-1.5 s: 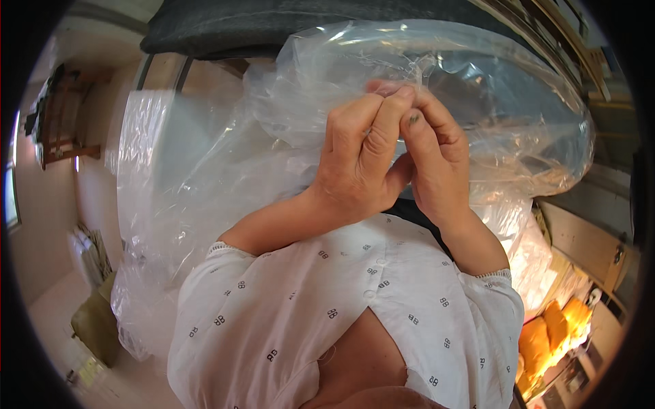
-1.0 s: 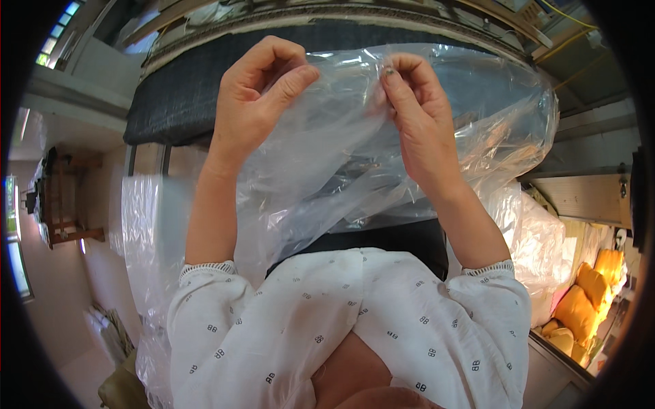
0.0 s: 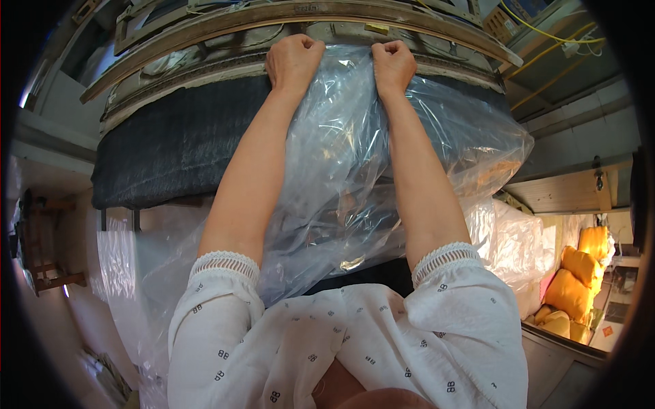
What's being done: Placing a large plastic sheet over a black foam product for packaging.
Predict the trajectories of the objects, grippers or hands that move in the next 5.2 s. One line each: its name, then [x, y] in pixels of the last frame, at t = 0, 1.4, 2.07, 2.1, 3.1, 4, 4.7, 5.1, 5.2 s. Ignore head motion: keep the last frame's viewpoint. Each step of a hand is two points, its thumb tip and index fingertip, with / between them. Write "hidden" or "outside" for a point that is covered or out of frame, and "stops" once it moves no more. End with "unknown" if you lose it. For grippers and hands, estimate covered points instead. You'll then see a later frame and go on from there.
large clear plastic sheet: [348, 164] [338, 181] [367, 175] [366, 174] [331, 212] [298, 168] [300, 161] [303, 159] [295, 158]
left hand: [320, 45]/[313, 46] [73, 187]/[77, 186] [220, 139]/[215, 140] [212, 146]/[208, 147] [215, 298]/[212, 295] [139, 113]/[138, 113] [156, 82]/[146, 94] [145, 85]/[143, 93] [147, 91]/[142, 95]
right hand: [379, 47]/[385, 51] [439, 165]/[447, 134] [464, 104]/[476, 91] [462, 105]/[473, 90] [408, 82]/[413, 66] [446, 62]/[449, 61] [450, 59]/[463, 63] [460, 55]/[465, 67] [445, 59]/[453, 72]

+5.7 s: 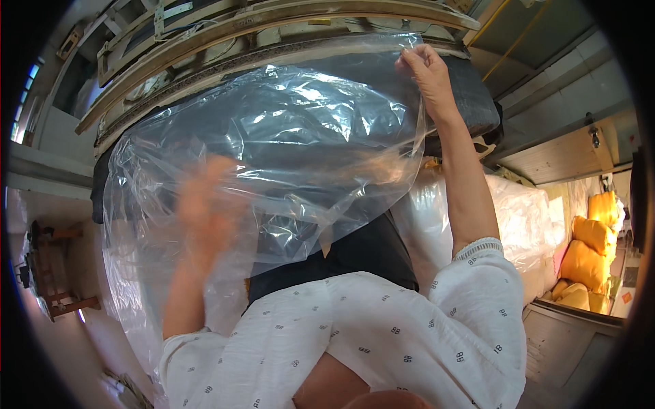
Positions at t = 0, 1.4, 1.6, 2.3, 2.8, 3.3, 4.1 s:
large clear plastic sheet: [276, 158] [191, 145] [263, 180] [293, 143] [283, 150] [339, 131] [462, 170]
right hand: [403, 53]/[403, 57] [382, 161]/[376, 159] [435, 217]/[436, 212] [455, 70]/[464, 62] [514, 157]/[511, 160] [445, 210]/[449, 218] [519, 241]/[520, 241]

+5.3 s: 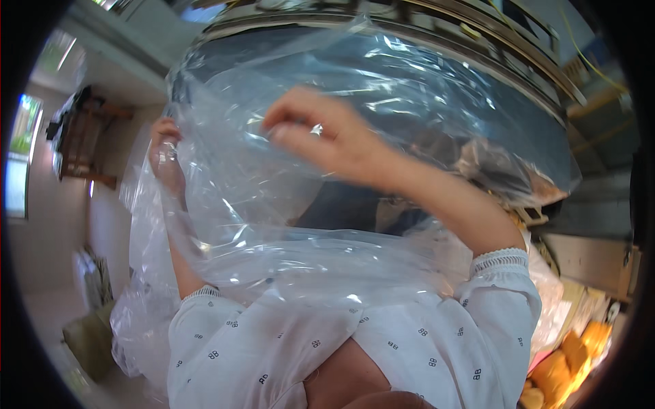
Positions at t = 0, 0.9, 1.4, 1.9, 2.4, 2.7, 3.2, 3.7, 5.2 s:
large clear plastic sheet: [327, 174] [313, 158] [307, 159] [304, 149] [293, 140] [243, 137] [218, 156] [214, 165] [347, 168]
left hand: [176, 137]/[176, 133] [251, 32]/[252, 31] [230, 46]/[227, 44] [187, 64]/[185, 64] [168, 51]/[167, 51] [134, 40]/[133, 36] [117, 81]/[106, 82] [122, 83]/[117, 72] [174, 60]/[173, 60]
right hand: [285, 143]/[273, 125] [331, 130]/[322, 91] [389, 122]/[394, 129] [468, 111]/[471, 124] [437, 85]/[446, 97] [226, 9]/outside [148, 72]/[141, 70] [146, 75]/[117, 80] [430, 222]/[430, 225]

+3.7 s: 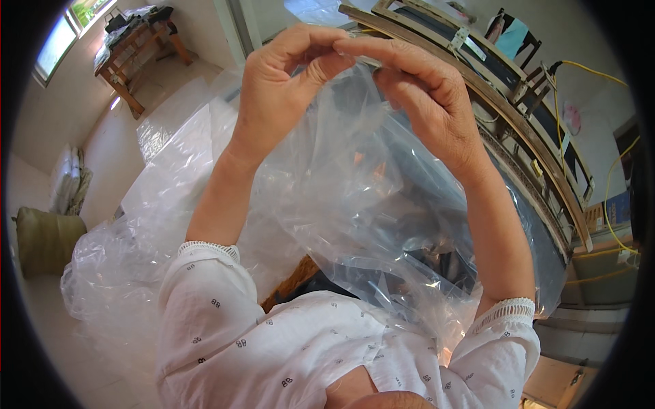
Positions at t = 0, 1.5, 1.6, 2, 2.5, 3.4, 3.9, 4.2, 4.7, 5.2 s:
large clear plastic sheet: [353, 194] [407, 235] [413, 235] [466, 254] [443, 242] [447, 230] [424, 200] [424, 198] [428, 195] [457, 228]
left hand: [346, 58]/[346, 40] [291, 46]/[288, 44] [298, 46]/[295, 44] [301, 47]/[299, 44] [238, 36]/[233, 37] [282, 14]/[283, 16] [361, 46]/[359, 46] [367, 47]/[358, 46] [334, 35]/[332, 36] [269, 26]/[264, 24]
right hand: [387, 83]/[358, 55] [455, 303]/[452, 305] [458, 317]/[457, 317] [549, 352]/[548, 354] [541, 257]/[542, 249] [600, 244]/[599, 243] [567, 253]/[567, 255] [570, 252]/[571, 259] [579, 266]/[577, 265] [555, 270]/[557, 272]

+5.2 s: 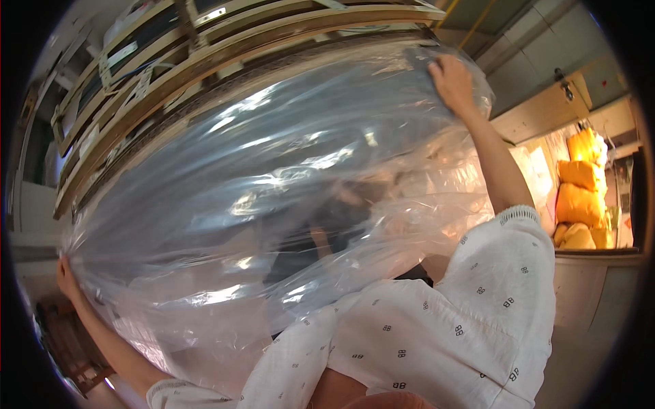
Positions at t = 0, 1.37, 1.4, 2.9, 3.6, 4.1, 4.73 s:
large clear plastic sheet: [287, 189] [322, 207] [321, 207] [272, 194] [268, 191] [283, 215] [245, 243]
left hand: [63, 258]/[61, 257] [129, 302]/[126, 301] [131, 307]/[128, 305] [99, 174]/[99, 176] [92, 191]/[94, 195] [125, 215]/[115, 206] [128, 261]/[105, 260]
right hand: [433, 66]/[439, 62] [400, 97]/[386, 73] [399, 97]/[384, 74] [385, 33]/[392, 32] [401, 25]/[408, 32] [433, 55]/[434, 56] [401, 100]/[391, 77]

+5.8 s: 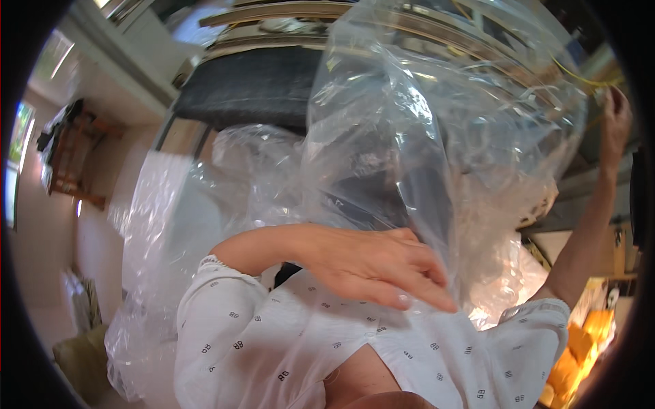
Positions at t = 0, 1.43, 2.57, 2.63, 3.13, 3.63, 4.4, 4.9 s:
large clear plastic sheet: [430, 153] [445, 199] [365, 161] [364, 172] [437, 221] [434, 155] [353, 168] [361, 184]
left hand: [401, 307]/[443, 306] [445, 159]/[454, 145] [49, 134]/[58, 122] [64, 114]/[72, 109] [217, 54]/[215, 54] [175, 87]/[171, 88] [169, 79]/[165, 79] [186, 60]/[186, 62]

